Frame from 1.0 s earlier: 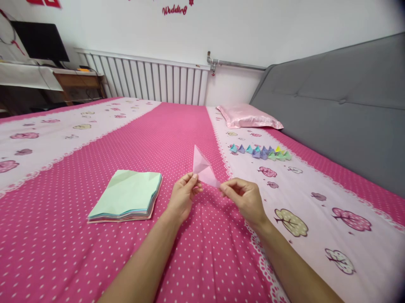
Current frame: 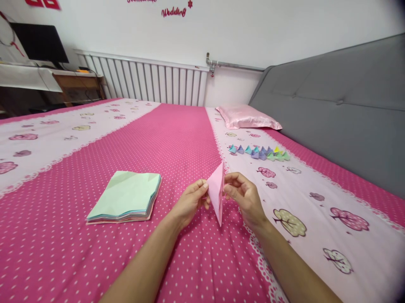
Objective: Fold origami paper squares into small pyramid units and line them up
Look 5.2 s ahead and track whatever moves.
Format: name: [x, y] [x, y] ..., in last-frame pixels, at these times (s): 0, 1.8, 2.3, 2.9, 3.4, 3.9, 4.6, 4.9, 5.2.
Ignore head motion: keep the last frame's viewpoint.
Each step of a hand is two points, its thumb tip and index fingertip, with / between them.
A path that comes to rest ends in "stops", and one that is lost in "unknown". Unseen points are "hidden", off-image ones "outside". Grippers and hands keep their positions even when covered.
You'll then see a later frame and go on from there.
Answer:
pink folded origami paper: [217, 190] [222, 198] [217, 197] [209, 199] [209, 202] [210, 202] stops
left hand: [210, 184]/[214, 191] [223, 198]/[226, 181] [211, 193]/[218, 184] [212, 209]/[204, 193] [208, 204]/[207, 190] [210, 204]/[207, 189] [202, 203]/[200, 198] [195, 202]/[200, 205] [200, 206]/[210, 207]
right hand: [225, 187]/[224, 180] [224, 191]/[221, 181] [226, 193]/[212, 183] [211, 210]/[211, 192] [212, 206]/[209, 190] [212, 205]/[210, 191] [219, 204]/[217, 200] [224, 201]/[221, 202] [224, 203]/[214, 194]

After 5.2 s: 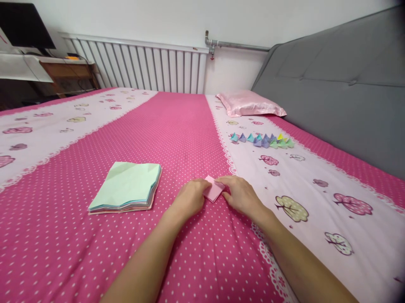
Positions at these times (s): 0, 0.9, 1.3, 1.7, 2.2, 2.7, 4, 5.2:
pink folded origami paper: [213, 189] [211, 189] [211, 188] [210, 188] [210, 188] [211, 188] [212, 174] [213, 170]
left hand: [200, 195]/[211, 195] [206, 193]/[207, 193] [200, 184]/[198, 190] [198, 185]/[200, 185] [202, 188]/[202, 186] [196, 188]/[202, 186] [216, 180]/[214, 183] [208, 177]/[214, 176]
right hand: [225, 191]/[215, 183] [217, 189]/[214, 188] [217, 185]/[219, 189] [218, 185]/[215, 184] [217, 187]/[215, 185] [227, 190]/[214, 183] [215, 179]/[219, 163] [223, 182]/[214, 176]

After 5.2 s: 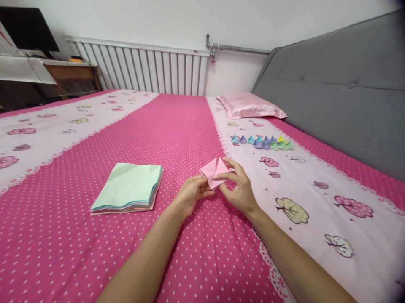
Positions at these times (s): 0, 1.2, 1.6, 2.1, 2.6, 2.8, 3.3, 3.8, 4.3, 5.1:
pink folded origami paper: [214, 172] [213, 178] [212, 176] [207, 173] [213, 177] [215, 179] [215, 179] [219, 179] [222, 173] [214, 174]
left hand: [209, 178]/[215, 177] [216, 180]/[214, 184] [217, 182]/[214, 185] [209, 176]/[207, 176] [215, 181]/[214, 186] [212, 183]/[212, 189] [214, 185]/[212, 189] [210, 186]/[209, 188] [214, 184]/[214, 178] [217, 184]/[217, 176]
right hand: [224, 183]/[215, 178] [218, 182]/[218, 185] [220, 183]/[221, 186] [227, 177]/[225, 178] [217, 181]/[214, 179] [218, 181]/[215, 181] [215, 184]/[216, 188] [220, 182]/[221, 184] [224, 174]/[223, 172] [226, 171]/[225, 166]

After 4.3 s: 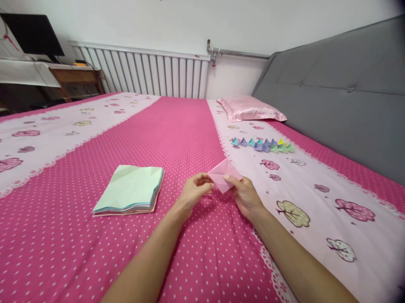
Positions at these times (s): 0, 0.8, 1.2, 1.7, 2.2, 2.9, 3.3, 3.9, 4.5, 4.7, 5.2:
pink folded origami paper: [223, 175] [216, 177] [209, 173] [207, 173] [206, 179] [216, 186] [221, 188] [217, 182] [216, 184] [216, 185] [214, 179]
right hand: [225, 176]/[224, 174] [227, 174]/[226, 168] [219, 181]/[216, 173] [219, 182]/[215, 178] [218, 183]/[216, 186] [221, 181]/[217, 176] [224, 180]/[221, 183] [217, 185]/[223, 178] [220, 183]/[216, 186] [222, 180]/[218, 183] [220, 179]/[218, 176]

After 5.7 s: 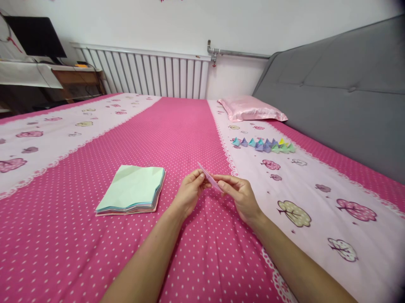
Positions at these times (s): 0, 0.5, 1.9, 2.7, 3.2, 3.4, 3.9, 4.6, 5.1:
pink folded origami paper: [210, 178] [209, 178] [211, 179] [219, 190] [215, 186] [213, 180] [221, 186] [216, 179] [213, 185]
left hand: [207, 174]/[209, 176] [205, 172]/[207, 174] [210, 178]/[213, 180] [224, 188]/[228, 197] [214, 186]/[221, 180] [207, 184]/[217, 175] [222, 189]/[223, 180] [213, 187]/[216, 180] [224, 200]/[228, 185]
right hand: [219, 182]/[214, 176] [219, 185]/[215, 177] [217, 186]/[215, 173] [220, 187]/[215, 178] [223, 185]/[213, 180] [221, 186]/[214, 173] [223, 180]/[219, 174] [230, 172]/[226, 167] [220, 184]/[215, 171]

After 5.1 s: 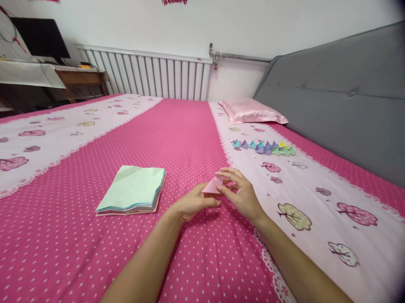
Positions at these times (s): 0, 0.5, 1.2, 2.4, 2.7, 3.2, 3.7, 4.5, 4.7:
pink folded origami paper: [213, 186] [212, 179] [214, 182] [219, 190] [214, 180] [219, 190] [221, 190] [222, 192] [222, 197]
left hand: [225, 201]/[229, 187] [216, 184]/[217, 185] [211, 178]/[213, 182] [222, 188]/[225, 176] [213, 185]/[217, 169] [224, 191]/[221, 175] [228, 191]/[227, 193] [229, 205]/[230, 199] [224, 194]/[226, 198]
right hand: [221, 185]/[216, 173] [223, 181]/[221, 173] [220, 185]/[216, 182] [225, 186]/[216, 182] [220, 190]/[212, 175] [221, 182]/[224, 171] [224, 179]/[224, 185] [223, 181]/[225, 187] [220, 185]/[222, 190]

